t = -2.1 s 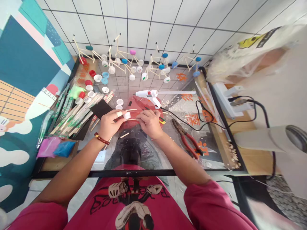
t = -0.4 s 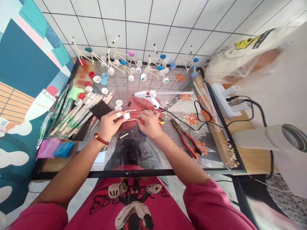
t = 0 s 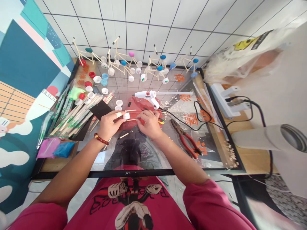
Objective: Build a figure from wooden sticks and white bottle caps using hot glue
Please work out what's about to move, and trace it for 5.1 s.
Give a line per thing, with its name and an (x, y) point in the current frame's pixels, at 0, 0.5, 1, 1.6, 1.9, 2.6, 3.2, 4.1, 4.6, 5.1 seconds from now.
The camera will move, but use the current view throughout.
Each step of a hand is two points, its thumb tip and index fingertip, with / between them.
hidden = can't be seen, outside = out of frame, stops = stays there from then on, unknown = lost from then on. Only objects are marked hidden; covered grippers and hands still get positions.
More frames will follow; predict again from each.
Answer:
right hand: (137, 120)/(136, 120) (142, 114)/(139, 118) (135, 120)/(135, 119) (141, 114)/(143, 119) (149, 112)/(145, 119) (142, 116)/(137, 116) (140, 117)/(146, 124) (137, 120)/(134, 116) (137, 121)/(133, 111) (135, 120)/(132, 115)

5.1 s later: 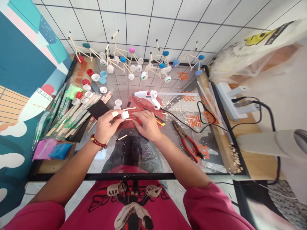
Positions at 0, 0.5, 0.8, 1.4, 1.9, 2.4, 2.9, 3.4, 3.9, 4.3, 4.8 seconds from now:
white hot glue gun: (149, 96) (149, 96) (149, 96) (149, 96) (149, 96) (149, 96) (149, 96) (149, 96) (149, 95) (153, 116) (145, 121)
right hand: (134, 121)/(131, 116) (133, 120)/(132, 120) (133, 121)/(132, 121) (133, 122)/(131, 121) (135, 121)/(134, 121) (135, 120)/(133, 122) (135, 121)/(134, 121) (151, 110)/(156, 102) (148, 100)/(148, 98) (151, 121)/(151, 115) (147, 126)/(146, 120)

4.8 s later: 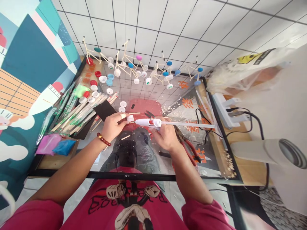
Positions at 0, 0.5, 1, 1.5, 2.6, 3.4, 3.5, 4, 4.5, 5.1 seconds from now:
white hot glue gun: (150, 123) (149, 123) (151, 123) (151, 123) (151, 123) (155, 123) (155, 123) (168, 122) (177, 104) (144, 91)
right hand: (150, 127)/(150, 122) (149, 128)/(149, 123) (151, 128)/(151, 123) (151, 128)/(151, 123) (151, 128)/(151, 122) (155, 128)/(154, 123) (155, 129)/(155, 125) (166, 128)/(166, 125) (170, 108)/(171, 103) (142, 97)/(144, 92)

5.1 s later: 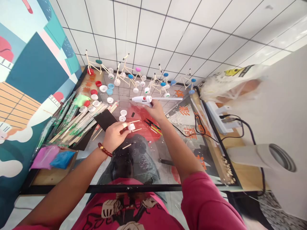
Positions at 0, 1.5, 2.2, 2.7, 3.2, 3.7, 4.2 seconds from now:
right hand: (143, 105)/(144, 101) (143, 129)/(140, 131) stops

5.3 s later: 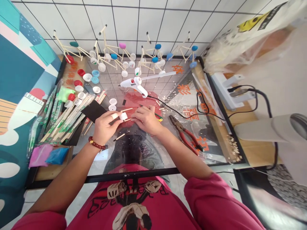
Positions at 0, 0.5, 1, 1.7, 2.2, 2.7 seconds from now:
right hand: (132, 119)/(131, 119) (132, 118)/(132, 120) (132, 118)/(132, 120) (132, 118)/(131, 120) (132, 118)/(131, 120) (141, 110)/(135, 108)

